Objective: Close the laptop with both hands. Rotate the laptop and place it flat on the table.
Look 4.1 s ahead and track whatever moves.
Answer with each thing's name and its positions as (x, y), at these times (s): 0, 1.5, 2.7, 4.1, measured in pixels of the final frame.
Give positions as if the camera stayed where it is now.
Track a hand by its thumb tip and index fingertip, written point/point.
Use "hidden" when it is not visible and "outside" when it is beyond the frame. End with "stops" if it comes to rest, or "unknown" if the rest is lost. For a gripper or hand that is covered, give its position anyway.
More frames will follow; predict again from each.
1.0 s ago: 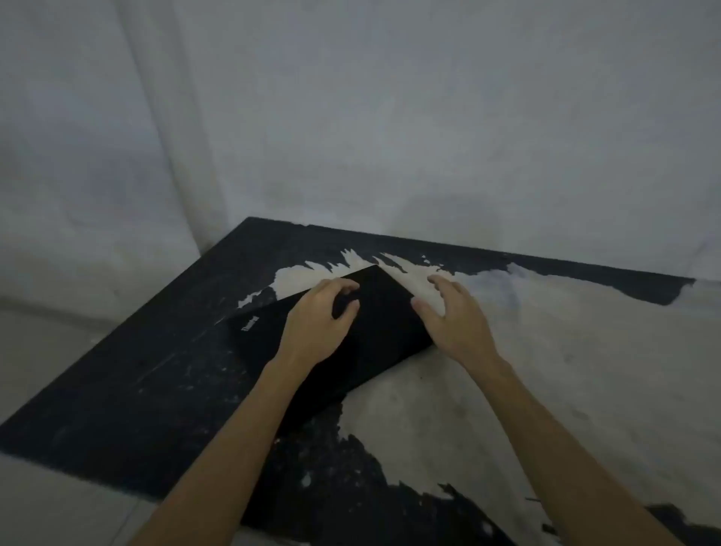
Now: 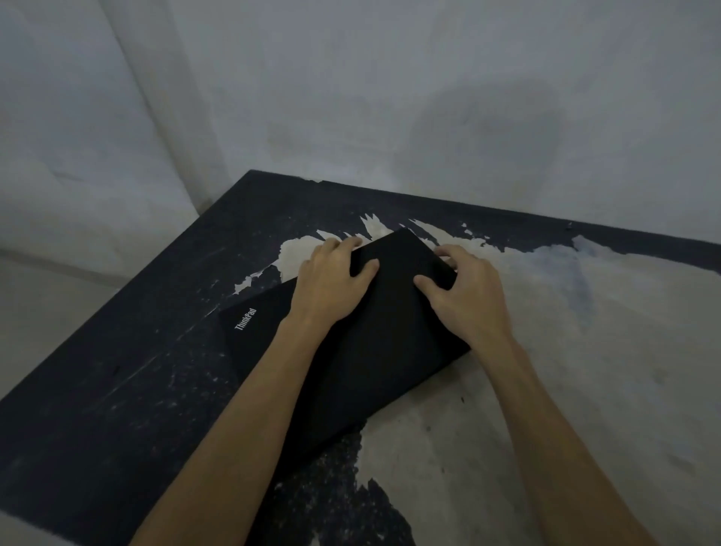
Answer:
black ThinkPad laptop: (346, 343) (399, 320) (460, 346) (542, 268)
left hand: (374, 260)/(357, 241) (352, 196)/(360, 238) (406, 221)/(409, 253) (419, 222)/(438, 235)
right hand: (418, 274)/(437, 247) (489, 216)/(490, 221) (495, 239)/(471, 259) (640, 257)/(676, 230)

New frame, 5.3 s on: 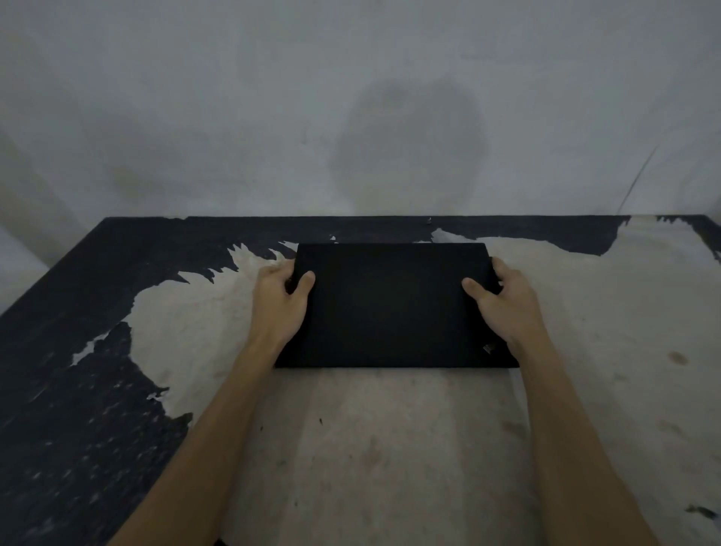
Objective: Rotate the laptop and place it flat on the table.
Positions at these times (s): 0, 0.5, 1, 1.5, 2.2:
left hand: (306, 273)/(314, 275) (307, 276)/(312, 278) (378, 344)/(368, 285) (379, 355)/(371, 293) (364, 313)/(352, 292)
right hand: (465, 276)/(479, 260) (465, 281)/(488, 260) (412, 351)/(440, 282) (415, 366)/(430, 282) (406, 304)/(424, 265)

